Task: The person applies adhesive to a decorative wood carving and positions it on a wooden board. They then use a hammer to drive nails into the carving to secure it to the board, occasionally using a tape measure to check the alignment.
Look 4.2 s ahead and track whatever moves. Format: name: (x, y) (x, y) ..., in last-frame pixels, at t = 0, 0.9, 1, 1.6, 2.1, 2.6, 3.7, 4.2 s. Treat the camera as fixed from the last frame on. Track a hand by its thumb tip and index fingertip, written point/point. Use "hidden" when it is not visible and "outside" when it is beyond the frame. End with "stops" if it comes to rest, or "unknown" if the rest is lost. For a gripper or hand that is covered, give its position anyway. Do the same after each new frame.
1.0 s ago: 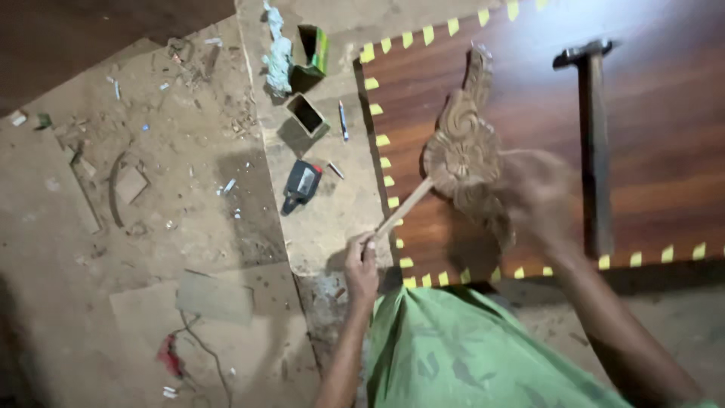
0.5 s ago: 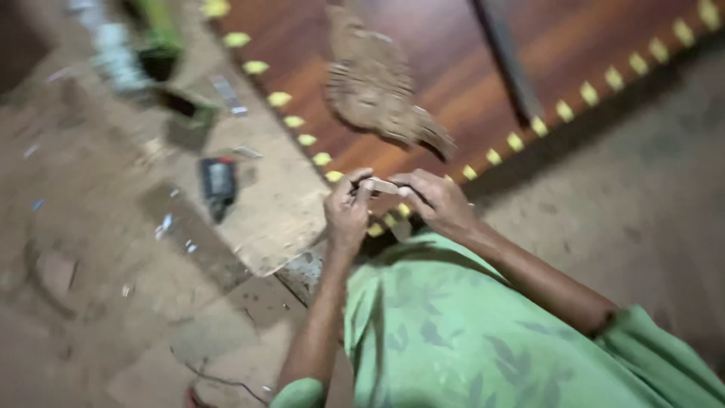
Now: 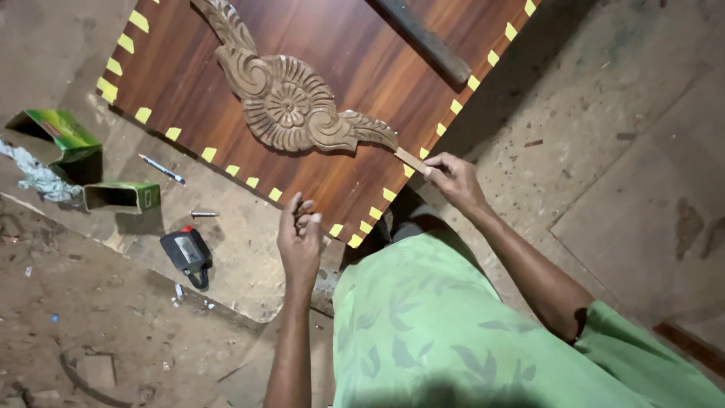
thin flat wooden stick: (416, 163) outside outside outside outside (250, 189) (239, 251) (239, 251)
hammer with wooden handle: (412, 32) (412, 32) (412, 32) (412, 32) (412, 32) (412, 32) (412, 32) outside
left hand: (317, 219)/(300, 197) (213, 87)/(167, 72) (223, 96)/(181, 82) (233, 106)/(199, 97) (220, 90)/(187, 85) (252, 193)/(256, 187) (210, 248)/(172, 257) (299, 161)/(282, 148)
right hand: (428, 169)/(425, 166) outside outside outside outside (285, 199)/(251, 178) (225, 205)/(200, 193) (423, 32)/(428, 11)

